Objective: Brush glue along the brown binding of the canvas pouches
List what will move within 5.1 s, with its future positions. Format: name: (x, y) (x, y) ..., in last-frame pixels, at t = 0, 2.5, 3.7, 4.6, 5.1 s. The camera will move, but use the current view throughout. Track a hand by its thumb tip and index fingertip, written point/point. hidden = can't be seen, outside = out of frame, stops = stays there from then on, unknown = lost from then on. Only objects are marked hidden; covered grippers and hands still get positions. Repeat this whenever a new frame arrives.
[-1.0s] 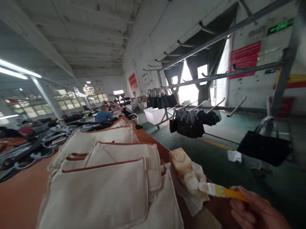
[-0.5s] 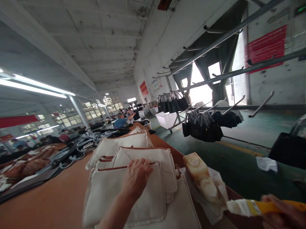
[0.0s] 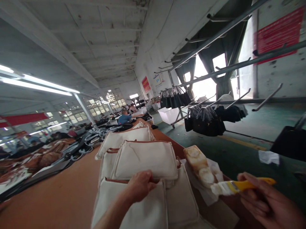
yellow-handled glue brush: (240, 186) (272, 186) (196, 204) (206, 204) hidden
cream canvas pouch with brown binding: (130, 207) outside outside hidden hidden
left hand: (153, 185)/(152, 185) outside outside unknown
right hand: (248, 178)/(243, 181) (281, 171)/(278, 178) (194, 195)/(198, 202) (202, 191)/(204, 198) unknown

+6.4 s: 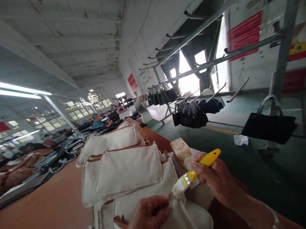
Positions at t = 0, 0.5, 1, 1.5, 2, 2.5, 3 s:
yellow-handled glue brush: (195, 172) (191, 187) (213, 164) (194, 160) (196, 171) (200, 164) (175, 170)
cream canvas pouch with brown binding: (177, 219) (178, 215) (178, 210) (155, 203) (164, 209) (170, 207) (176, 210)
right hand: (190, 165)/(193, 174) (186, 175)/(193, 182) (212, 152)/(216, 160) (193, 160)/(193, 162) (196, 173)/(195, 175) (197, 165)/(196, 165) (174, 162)/(177, 164)

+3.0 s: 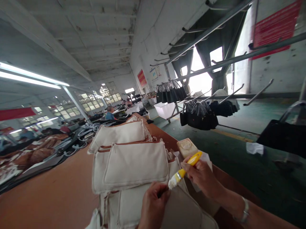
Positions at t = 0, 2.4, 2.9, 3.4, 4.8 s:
yellow-handled glue brush: (184, 170) hidden hidden (233, 181) (205, 181)
cream canvas pouch with brown binding: (136, 163) (136, 163) (138, 164) (143, 166) hidden

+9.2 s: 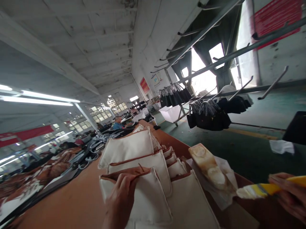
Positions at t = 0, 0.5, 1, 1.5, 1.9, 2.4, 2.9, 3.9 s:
yellow-handled glue brush: hidden (226, 166) (226, 172) (248, 178) (230, 193) (242, 198) (262, 175) (253, 224)
cream canvas pouch with brown binding: (139, 198) (147, 187) (160, 205) outside hidden outside hidden outside
left hand: (136, 180)/(135, 181) (151, 167)/(151, 169) unknown

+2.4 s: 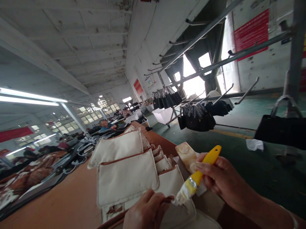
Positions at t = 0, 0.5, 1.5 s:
yellow-handled glue brush: (198, 175) (212, 159) (213, 199)
cream canvas pouch with brown binding: (167, 216) (146, 220) outside
left hand: (164, 202)/(167, 203) outside/(175, 228) outside
right hand: (194, 162)/(195, 169) (212, 151)/(217, 162) (211, 189)/(214, 195)

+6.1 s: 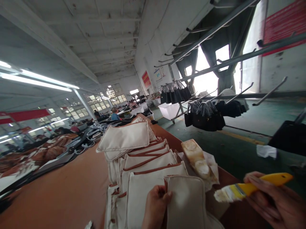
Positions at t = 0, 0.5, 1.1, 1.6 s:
yellow-handled glue brush: (250, 188) (206, 163) (204, 168) (209, 178)
cream canvas pouch with brown binding: (185, 204) (197, 205) (207, 216) outside
left hand: (173, 190)/(170, 191) (182, 191)/(181, 191) (191, 209)/(190, 217) (186, 223)/outside
right hand: (250, 177)/(246, 182) (204, 154)/(207, 160) (202, 160)/(206, 168) (202, 166)/(205, 172)

